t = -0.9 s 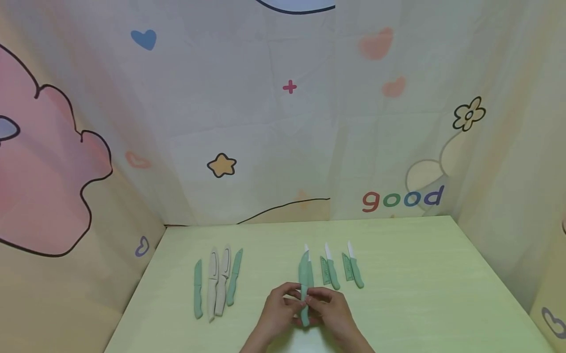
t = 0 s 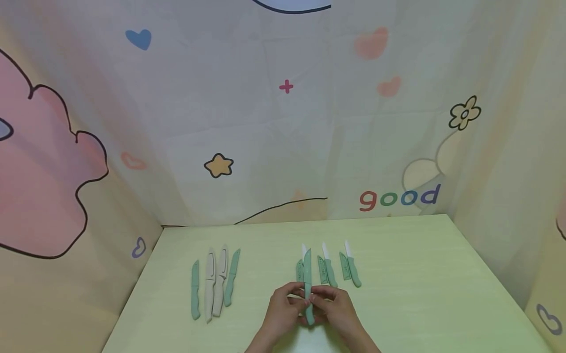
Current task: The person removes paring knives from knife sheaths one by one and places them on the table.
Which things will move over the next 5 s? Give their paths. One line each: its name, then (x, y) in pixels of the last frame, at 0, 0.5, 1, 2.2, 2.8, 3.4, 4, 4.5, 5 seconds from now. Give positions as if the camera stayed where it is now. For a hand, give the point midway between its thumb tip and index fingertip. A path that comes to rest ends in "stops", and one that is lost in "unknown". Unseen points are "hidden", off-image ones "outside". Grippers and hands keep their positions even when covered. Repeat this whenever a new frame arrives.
green-handled paring knife with white blade: (308, 299) (308, 300) (307, 303) (305, 306) (305, 307) (304, 311) (304, 316) stops
green knife sheath: (308, 267) (307, 268) (307, 270) (304, 272) (304, 271) (303, 269) (302, 268) (300, 266) (294, 262)
left hand: (310, 286) (308, 283) (304, 265) (304, 264) (303, 264) (302, 262) (302, 261) (300, 260) (295, 258)
right hand: (309, 284) (309, 286) (308, 288) (304, 293) (305, 295) (304, 300) (303, 305) (303, 310) (304, 315)

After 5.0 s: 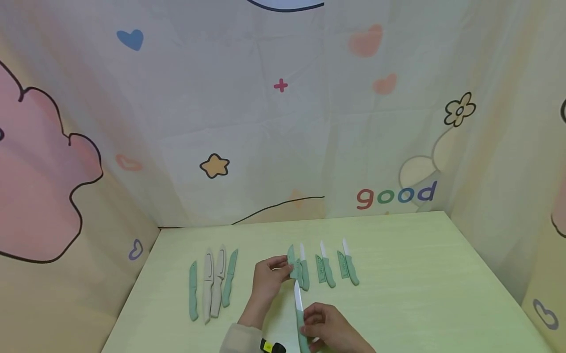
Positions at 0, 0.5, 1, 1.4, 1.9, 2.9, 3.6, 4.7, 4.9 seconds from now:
green-handled paring knife with white blade: (300, 319) (305, 306) (308, 295) (307, 292) (305, 289) (292, 284) (286, 279) (282, 272) (282, 269)
green knife sheath: (292, 262) (292, 271) (295, 290) (298, 297) (298, 297) (282, 290) (274, 282) (276, 275) (276, 273)
left hand: (293, 257) (292, 266) (296, 281) (298, 287) (298, 287) (283, 284) (275, 277) (278, 274) (278, 272)
right hand: (302, 314) (305, 301) (308, 290) (307, 287) (306, 283) (295, 285) (287, 282) stops

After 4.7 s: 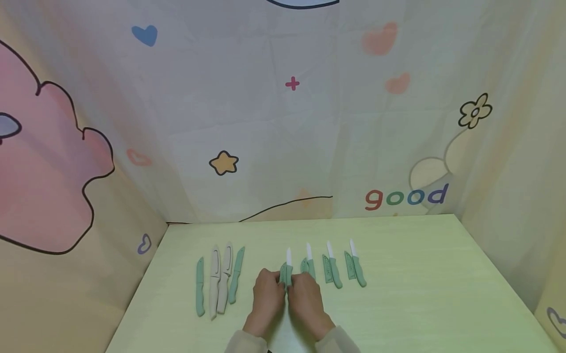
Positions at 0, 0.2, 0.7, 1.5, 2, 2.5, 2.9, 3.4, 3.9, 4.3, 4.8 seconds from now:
green-handled paring knife with white blade: (235, 279) (235, 279) (235, 279) hidden hidden (246, 280) (249, 285) (253, 285) (260, 289) (269, 287) (285, 289)
green knife sheath: (240, 259) (240, 259) (240, 259) (240, 259) (240, 259) (246, 264) (250, 266) (255, 266) (259, 263) (268, 261) (283, 260)
left hand: (284, 273) (285, 271) (285, 270) (259, 267) (252, 276) (251, 278) (252, 277) (256, 277) (266, 274) (274, 274) (286, 276)
right hand: (292, 282) (293, 279) (292, 275) (279, 273) (270, 278) (263, 282) (258, 284) (259, 282) (268, 279) (273, 280) (287, 281)

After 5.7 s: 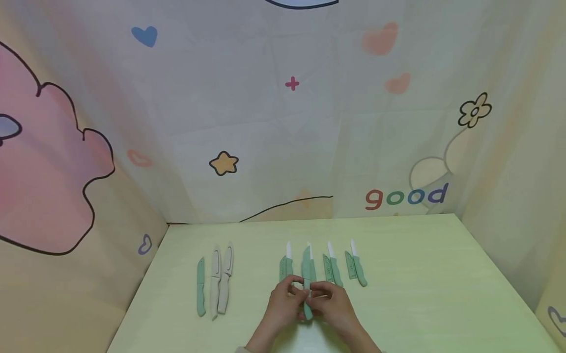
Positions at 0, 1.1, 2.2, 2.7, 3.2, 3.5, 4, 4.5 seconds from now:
green-handled paring knife with white blade: (307, 293) (313, 295) (311, 300) (310, 301) (311, 303) (311, 304) (311, 307) (311, 310)
left hand: (308, 279) (311, 272) (309, 259) stops
right hand: (308, 285) (312, 286) (310, 294) (310, 294) (310, 296) (310, 297) (311, 300) (311, 303)

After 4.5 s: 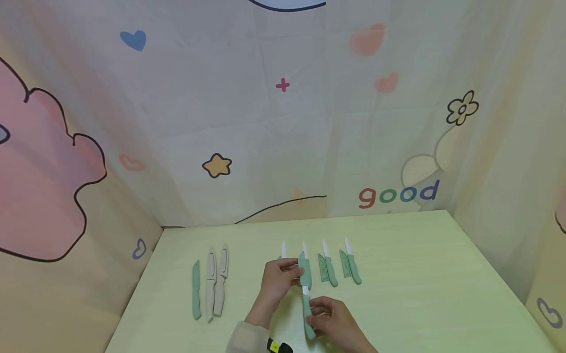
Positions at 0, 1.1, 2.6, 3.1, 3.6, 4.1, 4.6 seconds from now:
green-handled paring knife with white blade: (307, 309) (304, 316) (311, 293) (312, 292) (312, 291) (310, 292) (318, 300)
green knife sheath: (303, 268) (291, 259) (302, 287) (305, 292) (304, 295) (303, 298) (311, 309)
left hand: (303, 259) (293, 251) (303, 274) (305, 278) (305, 282) (303, 285) (310, 295)
right hand: (307, 303) (306, 316) (310, 291) (312, 289) (311, 289) (310, 290) (316, 300)

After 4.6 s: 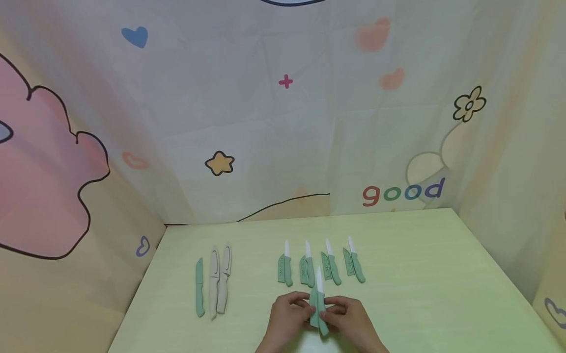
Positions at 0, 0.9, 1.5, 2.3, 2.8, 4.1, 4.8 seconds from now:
green-handled paring knife with white blade: (321, 299) (326, 312) stops
green knife sheath: (314, 308) (320, 319) stops
left hand: (313, 294) (319, 304) (319, 306) (320, 307) (315, 301) (235, 288) (231, 282)
right hand: (320, 299) (326, 311) (327, 311) (328, 311) (326, 306) (258, 287) (239, 289)

